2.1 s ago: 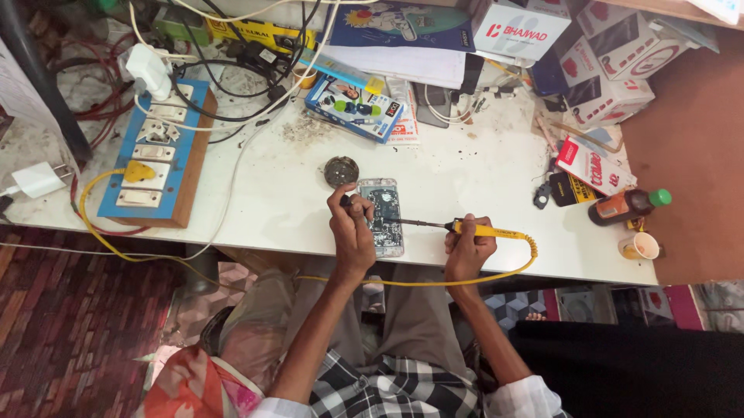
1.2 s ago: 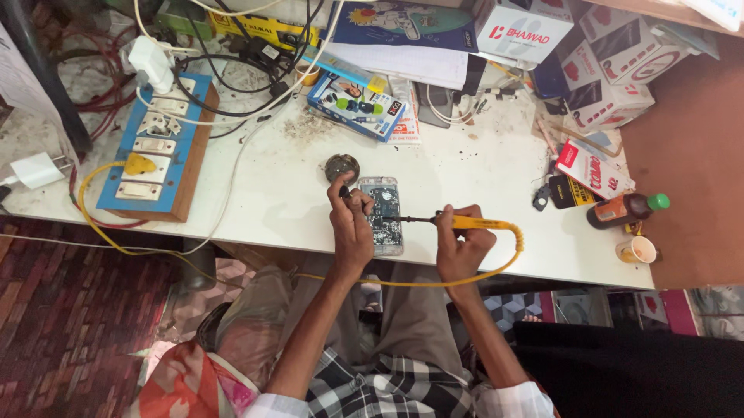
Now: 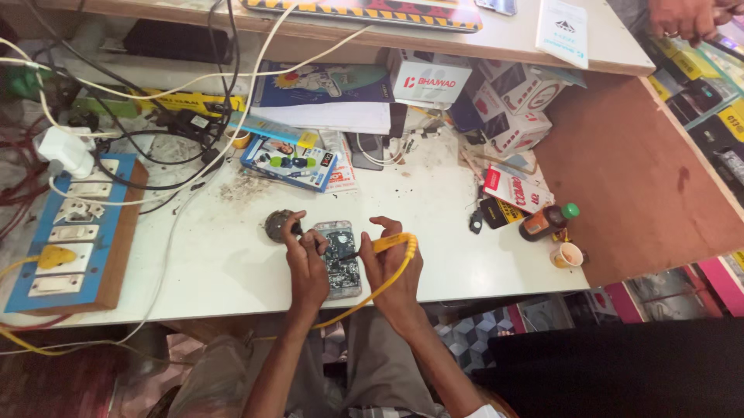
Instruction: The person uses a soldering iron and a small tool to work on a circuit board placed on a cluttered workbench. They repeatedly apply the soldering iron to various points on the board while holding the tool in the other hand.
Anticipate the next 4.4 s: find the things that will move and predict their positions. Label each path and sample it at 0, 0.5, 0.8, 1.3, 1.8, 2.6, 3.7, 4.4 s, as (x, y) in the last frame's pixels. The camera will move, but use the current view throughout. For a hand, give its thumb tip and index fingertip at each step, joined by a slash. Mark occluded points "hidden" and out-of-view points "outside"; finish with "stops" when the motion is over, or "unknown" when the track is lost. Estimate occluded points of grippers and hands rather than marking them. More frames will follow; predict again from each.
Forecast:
yellow soldering iron: (374, 247) (384, 245) (397, 257) (399, 245) (436, 258) (434, 263) stops
right hand: (362, 236)/(372, 227) (375, 242)/(379, 246) (384, 251)/(387, 256) (391, 237)/(395, 250) (450, 248)/(435, 255) (442, 250)/(434, 261) (445, 251)/(438, 262) (447, 253)/(441, 263)

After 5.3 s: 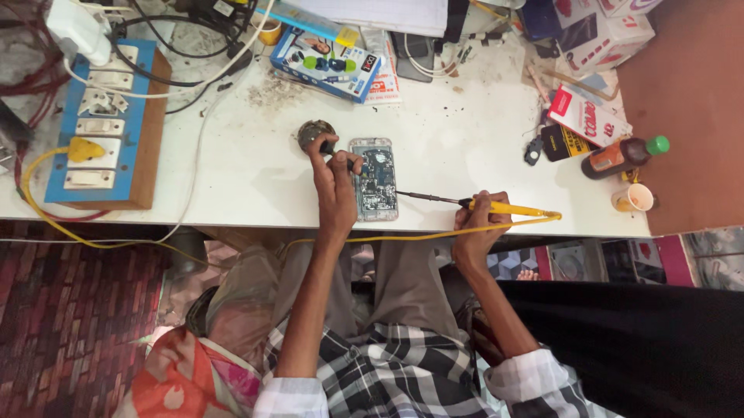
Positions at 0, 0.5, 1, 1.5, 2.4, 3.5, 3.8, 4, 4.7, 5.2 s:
right hand: (485, 192)/(479, 203) (483, 185)/(475, 199) (481, 187)/(473, 198) (479, 192)/(470, 204) (478, 194)/(475, 207) (474, 198)/(472, 207) (471, 199)/(472, 207) (471, 198)/(472, 207) (467, 198)/(469, 208) (465, 195)/(467, 206)

